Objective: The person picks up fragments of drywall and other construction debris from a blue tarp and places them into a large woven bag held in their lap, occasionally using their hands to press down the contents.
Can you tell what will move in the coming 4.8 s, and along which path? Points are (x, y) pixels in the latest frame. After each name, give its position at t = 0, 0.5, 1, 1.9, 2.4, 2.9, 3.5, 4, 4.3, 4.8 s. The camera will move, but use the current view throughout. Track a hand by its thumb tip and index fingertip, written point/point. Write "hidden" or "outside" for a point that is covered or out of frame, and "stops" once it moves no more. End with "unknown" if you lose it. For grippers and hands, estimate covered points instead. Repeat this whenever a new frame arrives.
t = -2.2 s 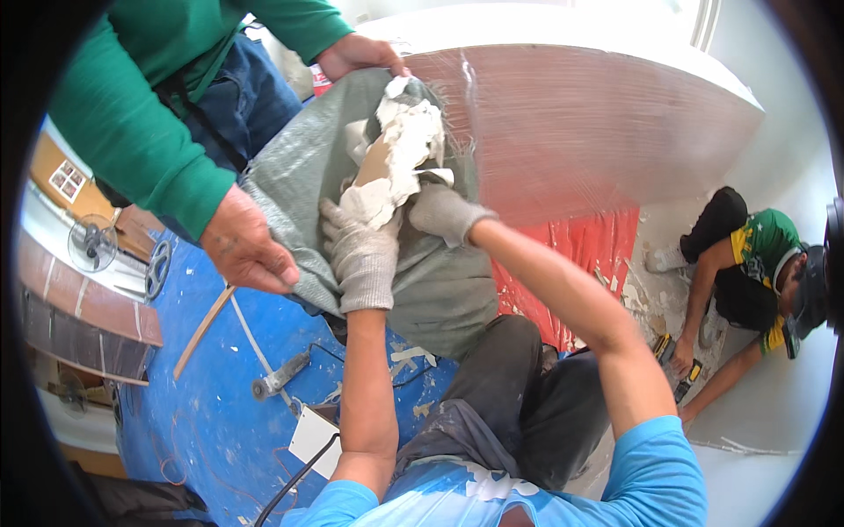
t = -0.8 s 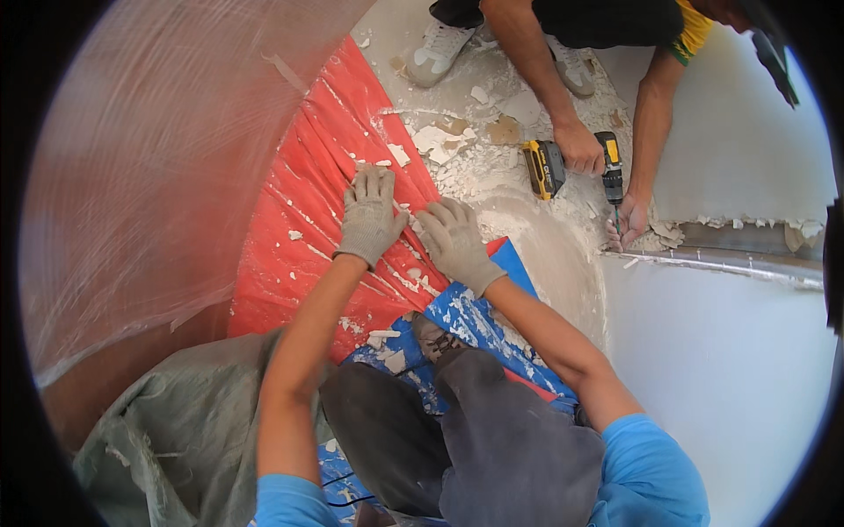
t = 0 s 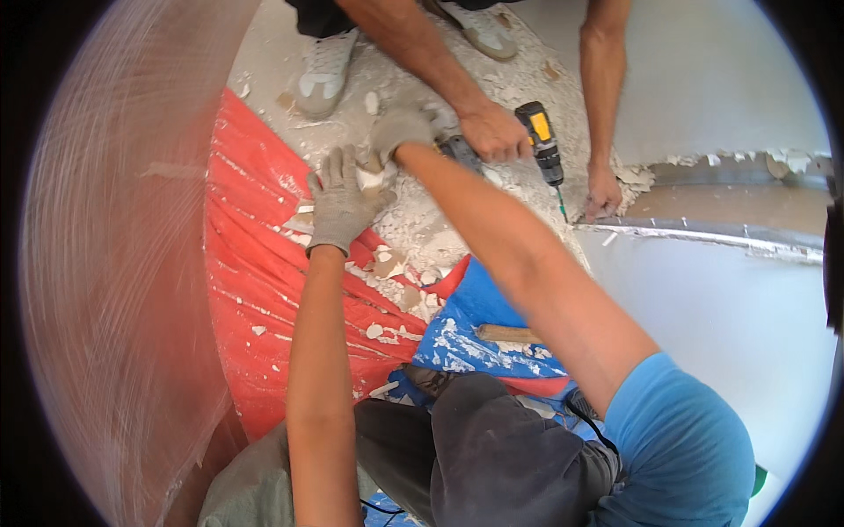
bunch of white and brown drywall fragments: (376, 169) (435, 193) (418, 189) (435, 199) hidden outside hidden hidden hidden hidden
handful of small plaster crumbs: hidden hidden hidden hidden hidden hidden (404, 249) (404, 249) (412, 257) (461, 247)
left hand: (393, 195)/(354, 152) (423, 252)/(375, 214) (433, 269)/(370, 247) (431, 209)/(394, 188) unknown
right hand: (388, 126)/(404, 113) (501, 209)/(510, 182) (458, 152)/(464, 144) (445, 201)/(422, 193) unknown

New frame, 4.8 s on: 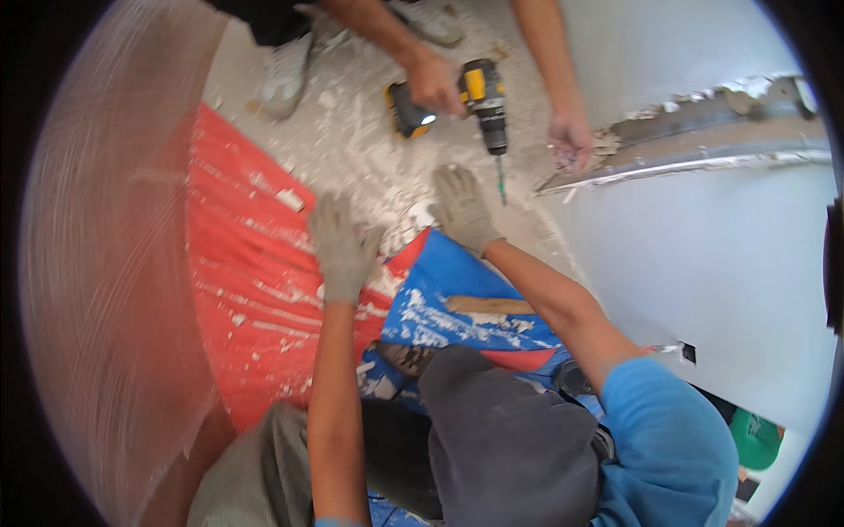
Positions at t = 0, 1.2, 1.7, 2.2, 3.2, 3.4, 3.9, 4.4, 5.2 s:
handful of small plaster crumbs: (402, 224) (370, 247) (332, 258) hidden hidden hidden hidden hidden hidden
handful of white drywall chips: hidden hidden hidden hidden (420, 320) (420, 320) (420, 320) (450, 321) (438, 336)
left hand: (379, 227)/(342, 193) (356, 241)/(339, 230) (309, 236)/(290, 218) unknown
right hand: (431, 212)/(438, 175) (375, 223)/(361, 219) (333, 222)/(308, 215) unknown

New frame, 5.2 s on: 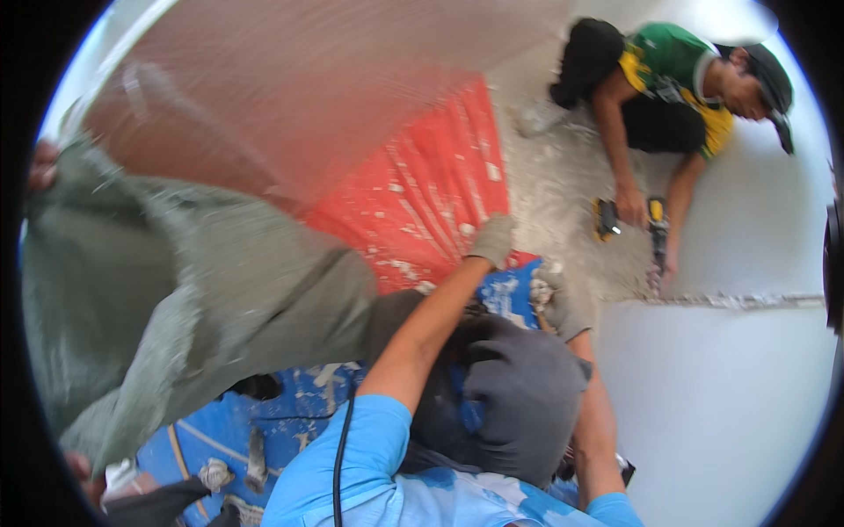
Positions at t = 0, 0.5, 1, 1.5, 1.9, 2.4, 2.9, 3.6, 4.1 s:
handful of white drywall chips: (541, 292) (205, 139) hidden hidden hidden hidden hidden hidden hidden
left hand: (509, 233)/(515, 227) (72, 174)/(57, 141) unknown
right hand: (540, 272)/(543, 269) (144, 130)/(160, 146) (262, 103)/(289, 96) (548, 162)/(562, 162) (566, 191)/(579, 197) (614, 94)/(594, 108) (450, 177)/(436, 185) (447, 365)/(437, 354) (609, 377)/(605, 392)

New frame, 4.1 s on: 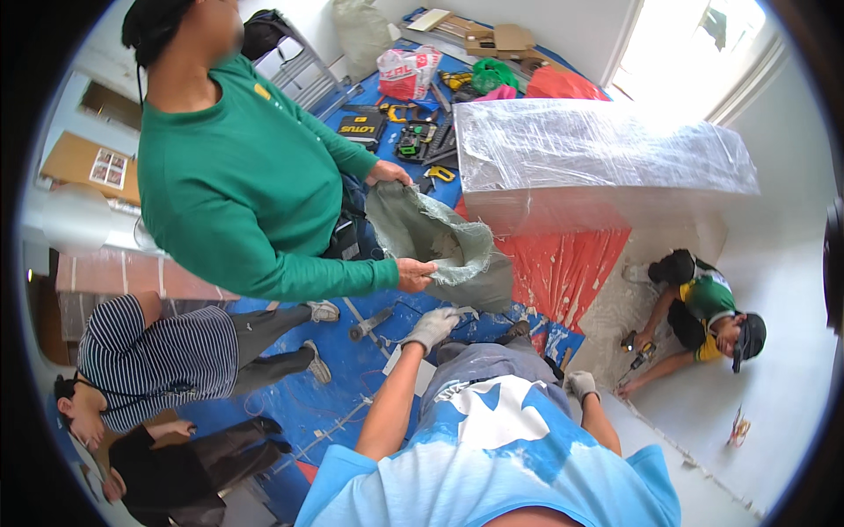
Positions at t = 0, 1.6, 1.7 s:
left hand: (456, 320)/(456, 317) (360, 367)/(365, 368) (357, 349)/(361, 349)
right hand: (570, 375)/(565, 381) (524, 318)/(523, 314) (527, 310)/(528, 306)

